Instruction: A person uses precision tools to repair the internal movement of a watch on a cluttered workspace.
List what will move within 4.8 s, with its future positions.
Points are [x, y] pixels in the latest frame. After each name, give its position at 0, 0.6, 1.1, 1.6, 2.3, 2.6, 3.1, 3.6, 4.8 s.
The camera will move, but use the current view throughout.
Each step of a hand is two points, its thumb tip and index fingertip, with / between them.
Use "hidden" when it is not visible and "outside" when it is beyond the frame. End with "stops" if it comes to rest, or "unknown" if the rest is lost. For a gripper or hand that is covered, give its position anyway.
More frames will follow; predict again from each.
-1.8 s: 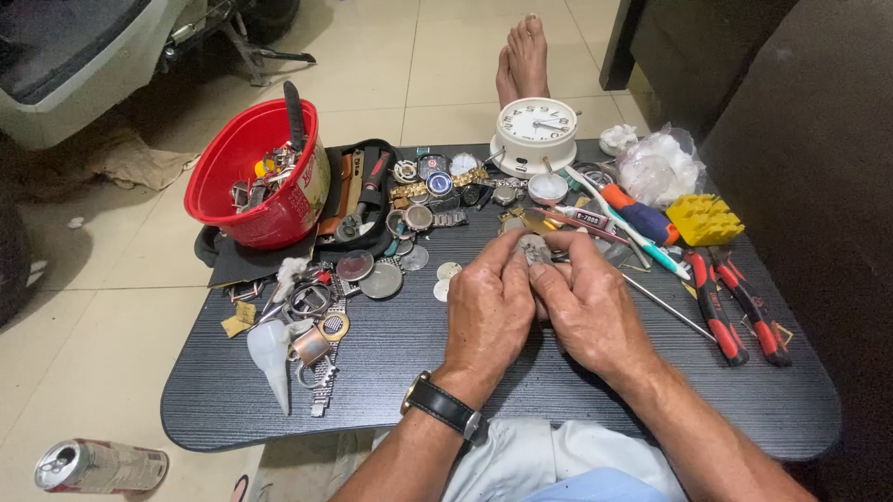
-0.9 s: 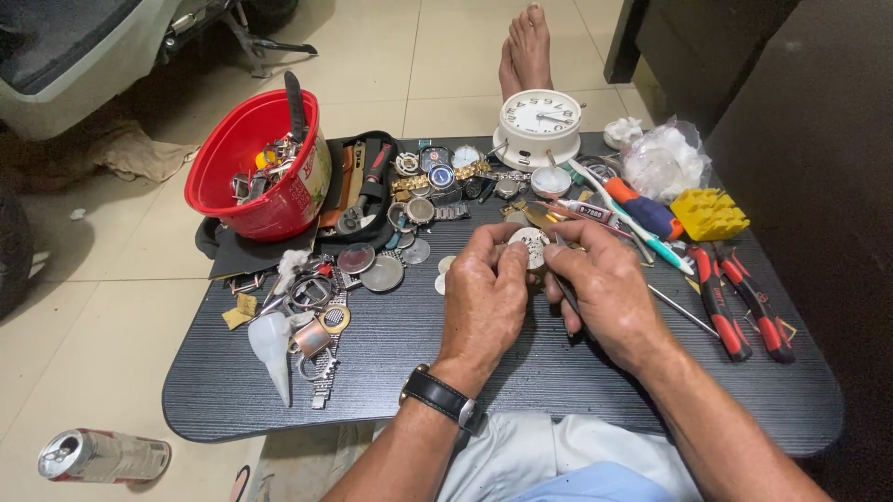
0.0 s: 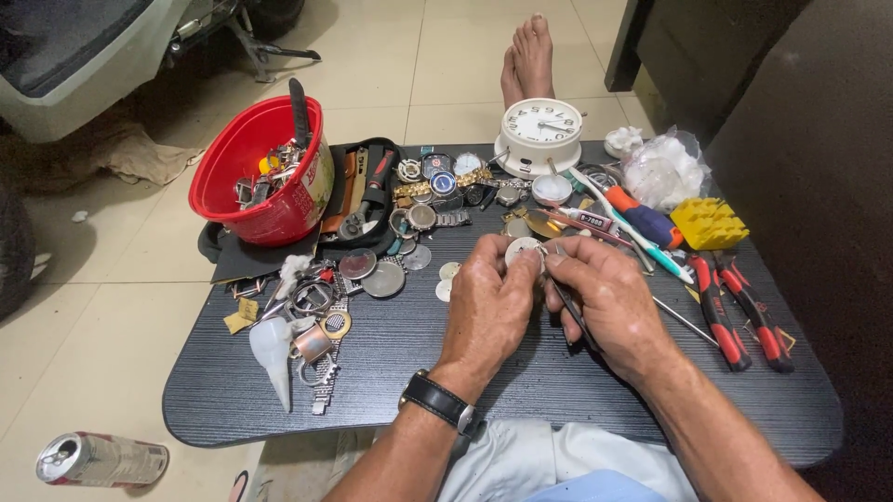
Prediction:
dark metal tweezers: [568, 300] [569, 302] [595, 290] [577, 299] stops
left hand: [523, 257]/[524, 250] [521, 255]/[527, 258] [526, 255]/[537, 259] stops
right hand: [554, 259]/[542, 252] [553, 260]/[542, 254] [581, 239]/[562, 234] [557, 256]/[543, 251] [565, 255]/[547, 247] [563, 251]/[545, 244] [563, 252]/[544, 249] [553, 255]/[539, 254] [560, 255]/[545, 258]

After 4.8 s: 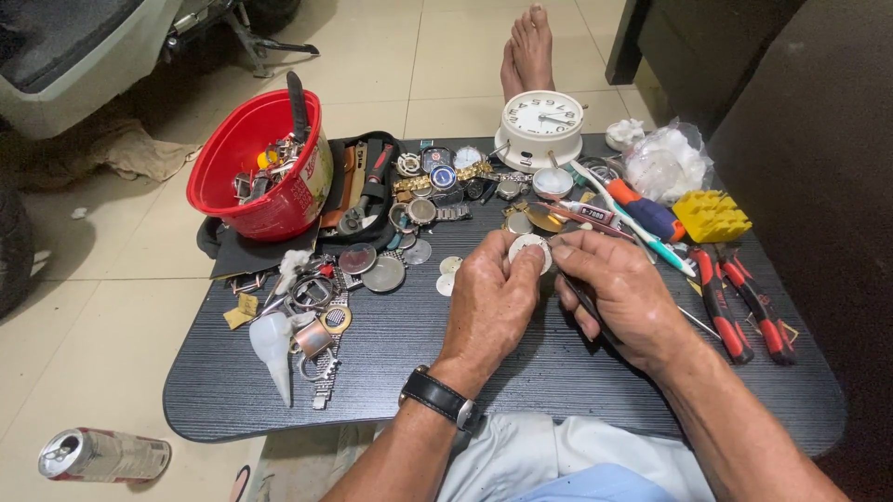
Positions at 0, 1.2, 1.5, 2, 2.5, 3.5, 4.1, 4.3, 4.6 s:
dark metal tweezers: [580, 294] [572, 291] [582, 290] [573, 290] [572, 290] [581, 295] [562, 294] [583, 281] [572, 293]
left hand: [527, 254]/[536, 255] [527, 250]/[539, 253] [530, 246]/[542, 255] [535, 253]/[541, 255] [533, 252]/[542, 258] [527, 253]/[541, 257] [523, 247]/[541, 252] [508, 241]/[528, 248] [527, 249]/[536, 252]
right hand: [561, 248]/[545, 251] [559, 245]/[546, 251] [564, 239]/[542, 243] [554, 243]/[534, 248] [552, 245]/[533, 247] [554, 245]/[541, 244] [551, 248]/[539, 245] [574, 233]/[557, 228] [556, 251]/[541, 243]

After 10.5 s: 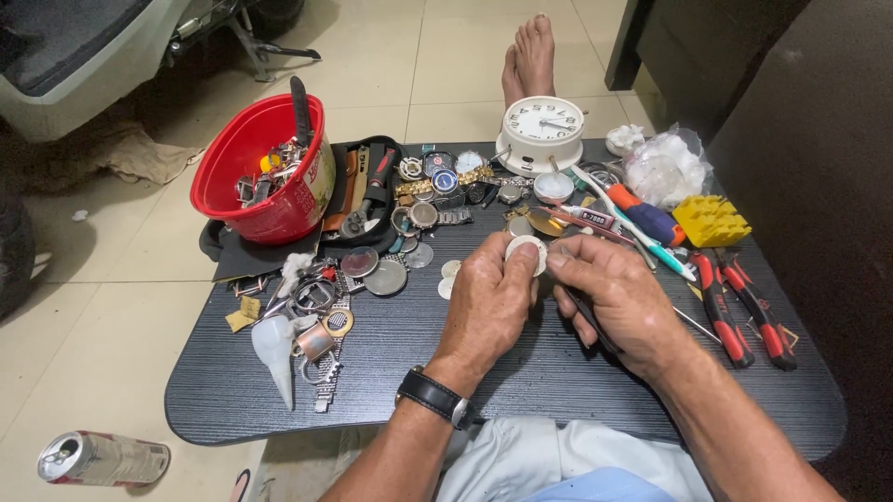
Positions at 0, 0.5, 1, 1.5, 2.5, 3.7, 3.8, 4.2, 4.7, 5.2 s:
right hand: [555, 255]/[546, 261] [558, 256]/[548, 258] [567, 242]/[552, 241] [561, 249]/[546, 247] [569, 250]/[555, 243] [549, 253]/[543, 257] [549, 250]/[543, 257] [551, 246]/[543, 252] [550, 256]/[535, 250] [552, 254]/[540, 257]

